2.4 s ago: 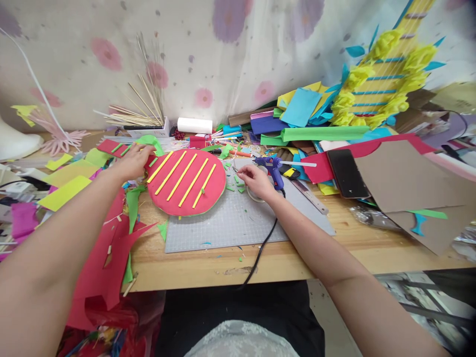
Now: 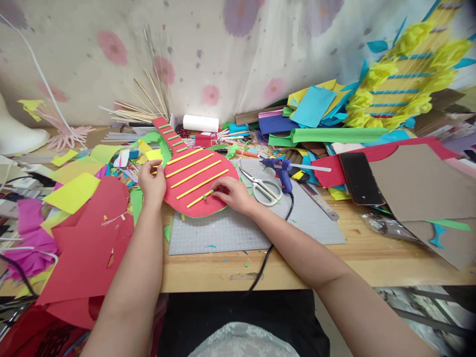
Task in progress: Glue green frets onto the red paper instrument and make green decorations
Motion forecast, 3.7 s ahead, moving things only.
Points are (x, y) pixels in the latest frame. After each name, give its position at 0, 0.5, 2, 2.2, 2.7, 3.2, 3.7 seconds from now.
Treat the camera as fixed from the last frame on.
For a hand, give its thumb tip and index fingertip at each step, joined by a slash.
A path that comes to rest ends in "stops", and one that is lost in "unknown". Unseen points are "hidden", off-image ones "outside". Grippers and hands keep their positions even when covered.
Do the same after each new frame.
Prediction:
small thin green paper strip: hidden (157, 168) (227, 173) (224, 174) (221, 175) (233, 171) hidden
left hand: (160, 167)/(161, 163) (161, 167)/(162, 163) (228, 176)/(224, 177) (225, 177)/(222, 177) (223, 176)/(217, 176) (228, 169)/(223, 172) (194, 162)/(193, 161)
right hand: (213, 193)/(212, 192) (212, 194)/(212, 193) (226, 178)/(231, 166) (223, 179)/(229, 166) (222, 181)/(229, 169) (238, 177)/(240, 174) (260, 181)/(262, 182)

